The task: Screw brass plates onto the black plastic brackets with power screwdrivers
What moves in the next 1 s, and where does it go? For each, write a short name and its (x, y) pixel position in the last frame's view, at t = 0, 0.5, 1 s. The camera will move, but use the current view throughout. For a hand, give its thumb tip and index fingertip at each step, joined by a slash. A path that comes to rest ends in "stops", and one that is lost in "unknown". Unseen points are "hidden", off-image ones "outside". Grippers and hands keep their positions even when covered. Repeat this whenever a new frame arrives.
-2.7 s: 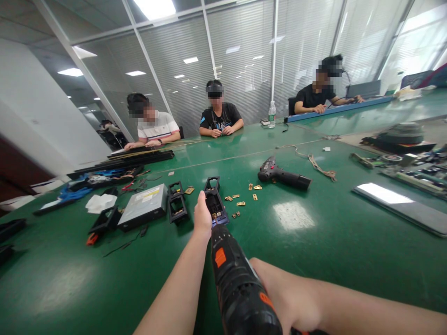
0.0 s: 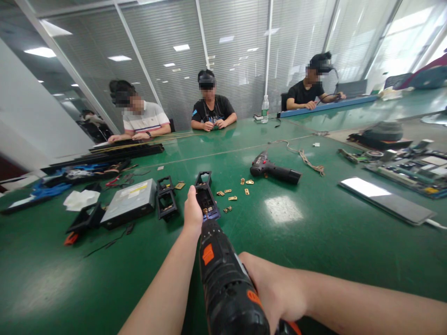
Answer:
right hand: outside/(203, 322) outside/(213, 320) outside/(200, 318)

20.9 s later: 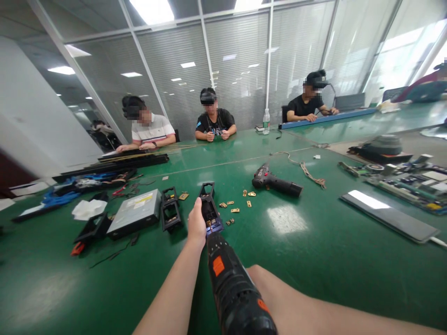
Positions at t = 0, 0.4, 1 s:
right hand: outside/(250, 327) outside/(236, 321) outside/(241, 331)

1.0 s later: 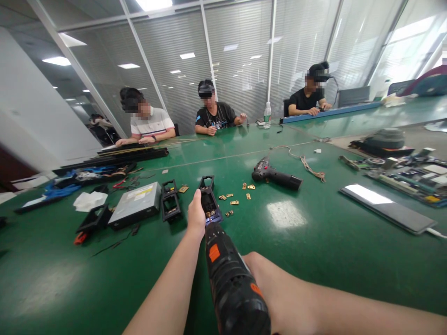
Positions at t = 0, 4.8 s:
right hand: outside/(238, 311) outside/(235, 320)

